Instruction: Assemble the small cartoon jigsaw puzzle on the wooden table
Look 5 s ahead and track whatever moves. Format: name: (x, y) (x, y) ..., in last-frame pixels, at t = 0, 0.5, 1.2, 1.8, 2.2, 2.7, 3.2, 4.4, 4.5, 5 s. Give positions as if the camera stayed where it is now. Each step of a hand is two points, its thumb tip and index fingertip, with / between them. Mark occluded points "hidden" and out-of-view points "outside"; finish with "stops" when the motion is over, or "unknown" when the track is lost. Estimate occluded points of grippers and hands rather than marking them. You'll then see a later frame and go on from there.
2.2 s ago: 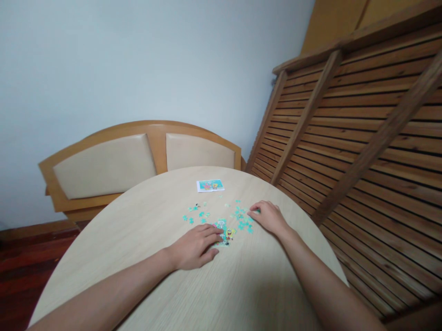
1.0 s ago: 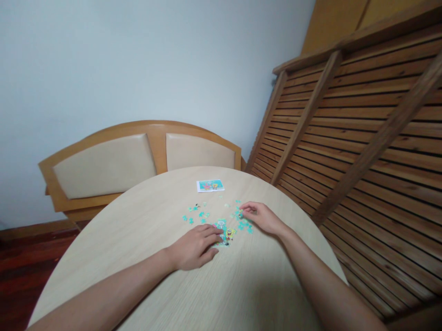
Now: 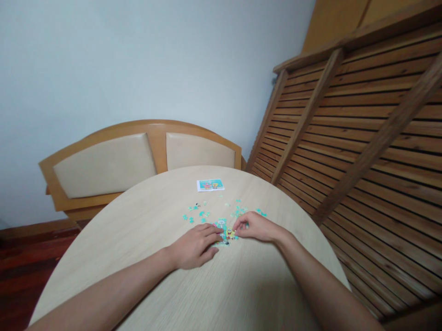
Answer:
small teal puzzle piece: hidden hidden hidden hidden hidden hidden (241, 216) (237, 214) (237, 215) (231, 227)
right hand: (236, 235)/(233, 235) (236, 235)/(232, 235) (236, 238)/(234, 233) (238, 240)/(233, 236) (242, 221)/(239, 222) (244, 214)/(244, 214) (242, 217)/(240, 215) (239, 218)/(236, 216) (236, 219)/(236, 217) (229, 230)/(232, 229)

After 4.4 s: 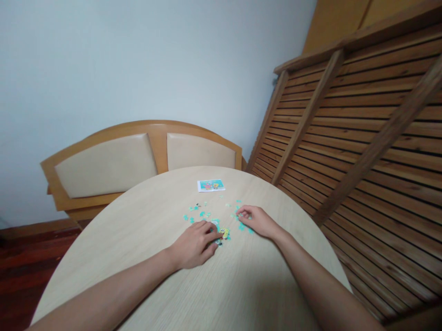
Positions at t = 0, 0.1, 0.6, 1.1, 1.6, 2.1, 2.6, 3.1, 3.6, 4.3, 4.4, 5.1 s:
partly assembled cartoon jigsaw puzzle: (214, 232) (214, 232) (214, 231) (215, 231) (215, 231) (213, 232) (213, 232) (213, 232) (218, 235) (220, 240) (220, 240) (224, 245)
small teal puzzle piece: (238, 214) (238, 215) (232, 227) (231, 231) (231, 233) (230, 237) (230, 237) (230, 237) hidden hidden hidden hidden
small teal puzzle piece: hidden hidden hidden hidden hidden hidden hidden hidden hidden (250, 218) (250, 218) (240, 219)
left hand: (217, 245)/(225, 238) (217, 245)/(224, 238) (217, 245)/(224, 239) (218, 245)/(224, 239) (218, 244)/(224, 239) (215, 246)/(223, 240) (215, 246)/(224, 239) (216, 246)/(224, 239) (216, 248)/(226, 244) (217, 252)/(228, 249) (217, 252)/(228, 249) (218, 256)/(230, 255)
right hand: (239, 219)/(237, 216) (237, 219)/(237, 217) (230, 230)/(232, 229) (230, 233)/(231, 234) (232, 234)/(231, 236) (252, 209)/(250, 211) (248, 217)/(247, 219) (247, 219)/(246, 219) (246, 219)/(243, 217) (246, 220)/(245, 216) (246, 220)/(245, 217) (239, 221)/(238, 221)

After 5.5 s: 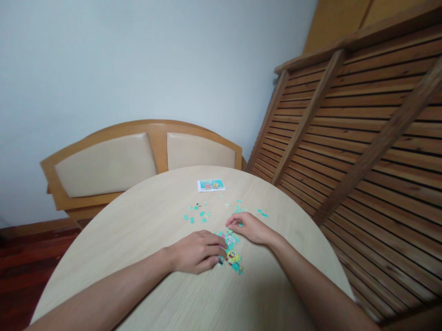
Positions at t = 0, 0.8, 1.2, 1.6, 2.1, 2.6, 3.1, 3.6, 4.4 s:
partly assembled cartoon jigsaw puzzle: (225, 249) (225, 249) (225, 249) (225, 249) (219, 238) stops
left hand: (219, 261)/(229, 261) (219, 261)/(229, 260) (219, 261)/(229, 261) (219, 261)/(229, 260) (218, 247)/(226, 242) (202, 221)/(202, 207) (200, 223)/(204, 219) (197, 228)/(202, 229) (199, 229)/(199, 234)
right hand: (228, 227)/(226, 229) (227, 229)/(225, 231) (227, 231)/(225, 232) (227, 232)/(226, 233) (230, 226)/(228, 227) (230, 226)/(228, 227) (230, 226)/(228, 227) (231, 227)/(228, 227) (227, 255)/(218, 228)

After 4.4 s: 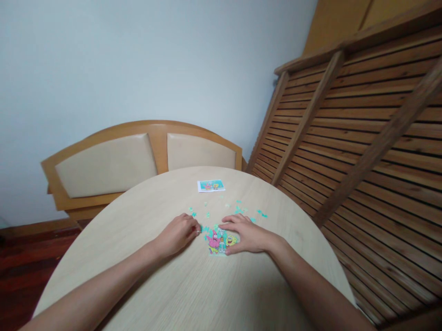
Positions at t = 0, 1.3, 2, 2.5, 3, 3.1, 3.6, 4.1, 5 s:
partly assembled cartoon jigsaw puzzle: (221, 242) (216, 232) (217, 231) (217, 231) (217, 230) (217, 230) (217, 231) (217, 232) (215, 235)
left hand: (199, 230)/(200, 235) (214, 248)/(227, 238) (216, 250)/(228, 236) (216, 250)/(228, 236) (216, 250)/(228, 236) (216, 250)/(228, 236) (216, 249)/(227, 236) (197, 228)/(204, 228) (210, 248)/(219, 241)
right hand: (227, 256)/(218, 229) (234, 236)/(228, 234) (235, 238)/(228, 235) (232, 238)/(227, 235) (230, 239)/(227, 236) (230, 239)/(228, 236) (230, 241)/(227, 237) (229, 238)/(222, 225) (244, 233)/(241, 227)

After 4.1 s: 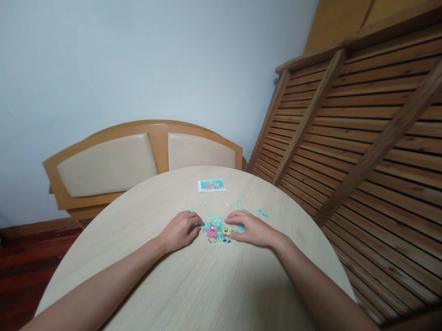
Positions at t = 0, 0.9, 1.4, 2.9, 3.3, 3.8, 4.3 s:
partly assembled cartoon jigsaw puzzle: (218, 231) (216, 234) (217, 237) (223, 245) (219, 235) (216, 231) (216, 232)
small teal puzzle piece: hidden hidden hidden hidden (246, 210) (233, 227) (231, 237)
left hand: (198, 227)/(204, 227) (211, 247)/(219, 240) (211, 250)/(220, 243) (213, 262)/(225, 252) (212, 250)/(222, 242) (210, 244)/(217, 237) (209, 246)/(217, 239)
right hand: (230, 237)/(223, 224) (244, 232)/(241, 226) (243, 219)/(241, 215) (248, 212)/(244, 207) (246, 213)/(245, 211) (233, 227)/(233, 228) (230, 239)/(230, 241)

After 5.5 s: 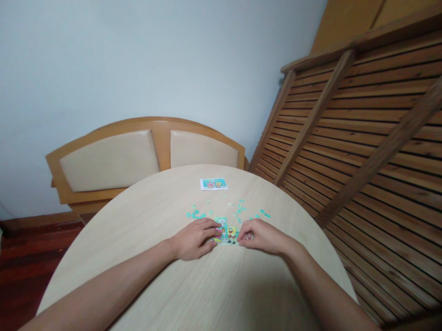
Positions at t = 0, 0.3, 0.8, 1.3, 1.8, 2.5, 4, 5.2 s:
partly assembled cartoon jigsaw puzzle: (223, 231) (224, 236) (224, 240) (224, 243) (227, 246) (227, 247) (232, 236) (232, 236)
left hand: (216, 244)/(224, 237) (216, 247)/(225, 243) (217, 251)/(225, 246) (206, 229)/(216, 230) (207, 236)/(220, 239) (207, 226)/(214, 220) (208, 237)/(215, 232) (217, 243)/(220, 238)
right hand: (242, 242)/(238, 243) (248, 226)/(251, 203) (237, 219)/(245, 201) (221, 203)/(224, 194) (220, 209)/(216, 202) (218, 227)/(211, 219) (225, 249)/(220, 226) (224, 249)/(219, 228)

